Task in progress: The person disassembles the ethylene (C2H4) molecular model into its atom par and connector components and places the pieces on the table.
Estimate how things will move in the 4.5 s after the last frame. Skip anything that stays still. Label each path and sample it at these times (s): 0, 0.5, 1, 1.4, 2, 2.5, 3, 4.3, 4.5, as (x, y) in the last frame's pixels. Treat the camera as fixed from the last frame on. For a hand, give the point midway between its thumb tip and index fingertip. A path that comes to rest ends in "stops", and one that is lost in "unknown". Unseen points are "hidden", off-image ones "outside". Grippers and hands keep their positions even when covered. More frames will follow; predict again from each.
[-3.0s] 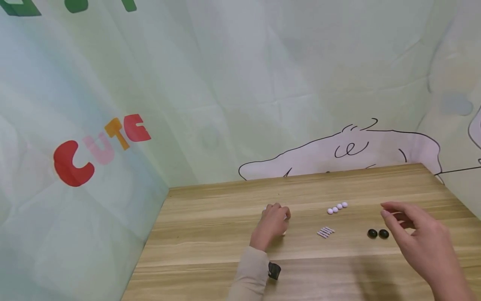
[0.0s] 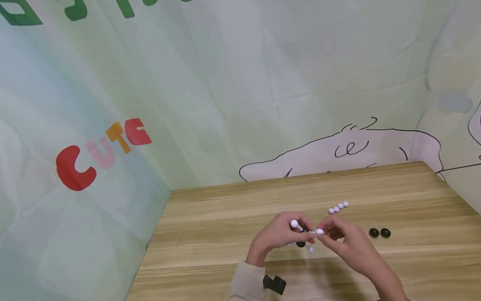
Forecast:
ball-and-stick molecular model: (302, 237) (302, 237) (302, 237) (302, 237) (266, 221) (278, 225) (284, 226) (284, 221) (286, 221)
white atom ball: (319, 232) (319, 234) (320, 235) (320, 235) (364, 215) (362, 201) (353, 203) hidden hidden
white connector stick: (313, 232) (311, 233) (313, 234) (313, 234) (277, 215) (288, 216) (295, 216) (297, 214) (300, 215)
white atom ball: (294, 223) (293, 225) (295, 224) (294, 224) (259, 211) (268, 216) (277, 217) (278, 207) (280, 207)
white connector stick: (299, 228) (299, 229) (299, 228) (299, 229) (285, 222) (274, 218) (282, 219) (283, 212) (285, 212)
black atom ball: (305, 231) (304, 231) (304, 230) (304, 231) (266, 215) (279, 218) (288, 220) (289, 215) (290, 216)
left hand: (303, 232) (302, 234) (301, 235) (300, 235) (271, 218) (275, 221) (283, 221) (281, 215) (282, 216)
right hand: (306, 231) (305, 233) (308, 234) (308, 234) (344, 215) (350, 200) (342, 201) (333, 193) (313, 197)

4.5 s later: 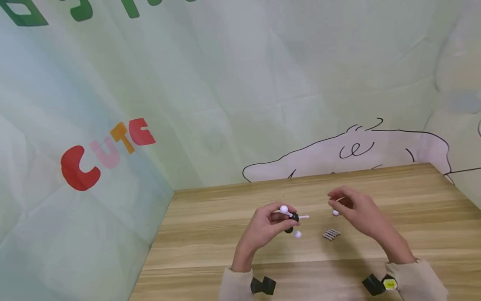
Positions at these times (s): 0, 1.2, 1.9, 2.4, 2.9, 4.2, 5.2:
ball-and-stick molecular model: (290, 223) (292, 229) (292, 228) (246, 216) (260, 216) (286, 226) (284, 234)
white connector stick: (304, 217) (303, 229) (303, 226) (339, 219) (329, 239) hidden hidden
white atom ball: (284, 209) (287, 219) (288, 215) (236, 198) (251, 198) (298, 220) (303, 235)
white connector stick: (289, 214) (292, 225) (292, 220) (243, 203) (257, 203) hidden hidden
black atom ball: (295, 217) (296, 226) (296, 224) (249, 206) (263, 206) (296, 230) (296, 244)
left hand: (286, 218) (288, 227) (287, 224) (244, 207) (255, 205) (289, 224) (292, 238)
right hand: (318, 199) (295, 230) (296, 229) (327, 220) (316, 240) (303, 221) (290, 235)

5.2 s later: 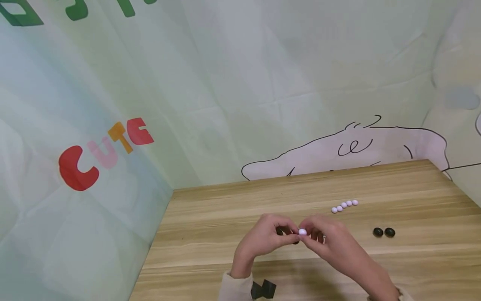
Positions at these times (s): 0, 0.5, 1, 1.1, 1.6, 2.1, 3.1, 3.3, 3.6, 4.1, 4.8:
white atom ball: (302, 232) (304, 239) (354, 194) (356, 193) (366, 200) (362, 202) stops
white connector stick: hidden (300, 244) (284, 227) (285, 226) (287, 225) (290, 222) (294, 222) (295, 221) (300, 223) (306, 225) (305, 229)
black atom ball: (295, 242) (294, 252) (285, 235) (285, 234) (286, 231) (290, 230) (293, 230) (294, 229) (298, 230) (302, 235) (300, 235)
left hand: (292, 236) (289, 246) (278, 229) (278, 228) (280, 231) (282, 230) (283, 229) (283, 228) (286, 229) (289, 230) (292, 233)
right hand: (289, 233) (295, 233) (339, 192) (342, 191) (354, 200) (350, 201) (350, 190) (337, 191) (303, 213) (294, 225) (294, 226)

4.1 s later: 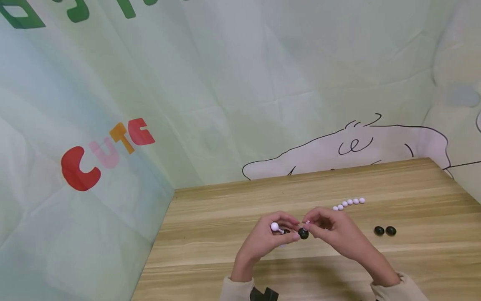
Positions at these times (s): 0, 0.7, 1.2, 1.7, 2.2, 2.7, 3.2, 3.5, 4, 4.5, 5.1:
ball-and-stick molecular model: (286, 232) (284, 230) (269, 227) (271, 224) (280, 223) (287, 224) (288, 228) (288, 229) (287, 229) (288, 231) (289, 234)
white connector stick: (307, 224) (305, 227) (333, 203) (329, 238) hidden hidden hidden hidden hidden hidden hidden
black atom ball: (303, 233) (301, 233) (285, 230) (287, 221) (293, 217) (301, 223) (305, 227) (307, 229) (308, 230) (309, 232) (311, 234)
white connector stick: hidden (292, 231) (290, 228) (289, 224) (287, 221) (293, 225) (298, 230) (299, 231) (300, 232) (300, 233) (302, 236)
left hand: (289, 228) (292, 232) (277, 229) (277, 221) (279, 222) (284, 225) (287, 229) (287, 230) (287, 232) (287, 234) (289, 236)
right hand: (295, 223) (295, 225) (323, 203) (317, 234) (316, 239) (301, 220) (294, 226) (295, 228) (296, 229) (297, 230) (299, 232)

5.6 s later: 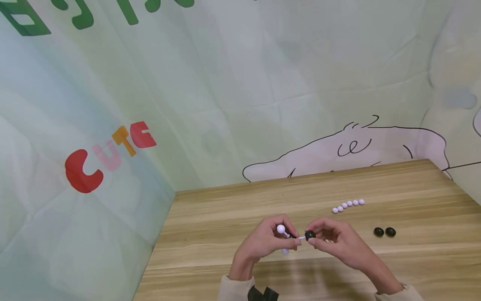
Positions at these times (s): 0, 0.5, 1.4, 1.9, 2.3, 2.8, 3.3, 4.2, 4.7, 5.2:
ball-and-stick molecular model: (288, 235) (279, 235) (261, 223) (265, 224) (269, 225) (272, 227) (285, 228) (298, 236) (296, 238) (282, 229)
black atom ball: (310, 236) (351, 231) (405, 226) (401, 232) stops
white connector stick: (301, 238) (293, 239) (271, 223) (275, 223) (278, 225) (282, 225) (295, 227) (307, 236) (306, 241) (315, 237)
left hand: (288, 238) (277, 237) (258, 225) (262, 225) (265, 226) (269, 229) (277, 228) (291, 237) (290, 238) (275, 231)

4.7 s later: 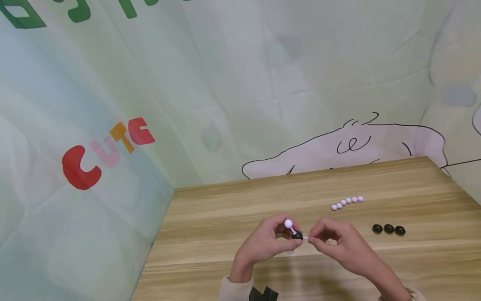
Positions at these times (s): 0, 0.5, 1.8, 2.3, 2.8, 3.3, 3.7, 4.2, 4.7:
ball-and-stick molecular model: (296, 235) (282, 226) (281, 225) (283, 226) (290, 230) (287, 231) stops
white connector stick: (306, 238) (315, 234) (327, 241) hidden hidden hidden hidden hidden hidden
white atom ball: hidden hidden (286, 213) (295, 218) (306, 229) (305, 236) (305, 238) stops
left hand: (290, 235) (274, 228) (274, 225) (278, 226) (287, 232) (286, 233) (286, 235) stops
right hand: (299, 237) (311, 234) (316, 240) (310, 227) (295, 229) (292, 235) (293, 237) (294, 240) (295, 241)

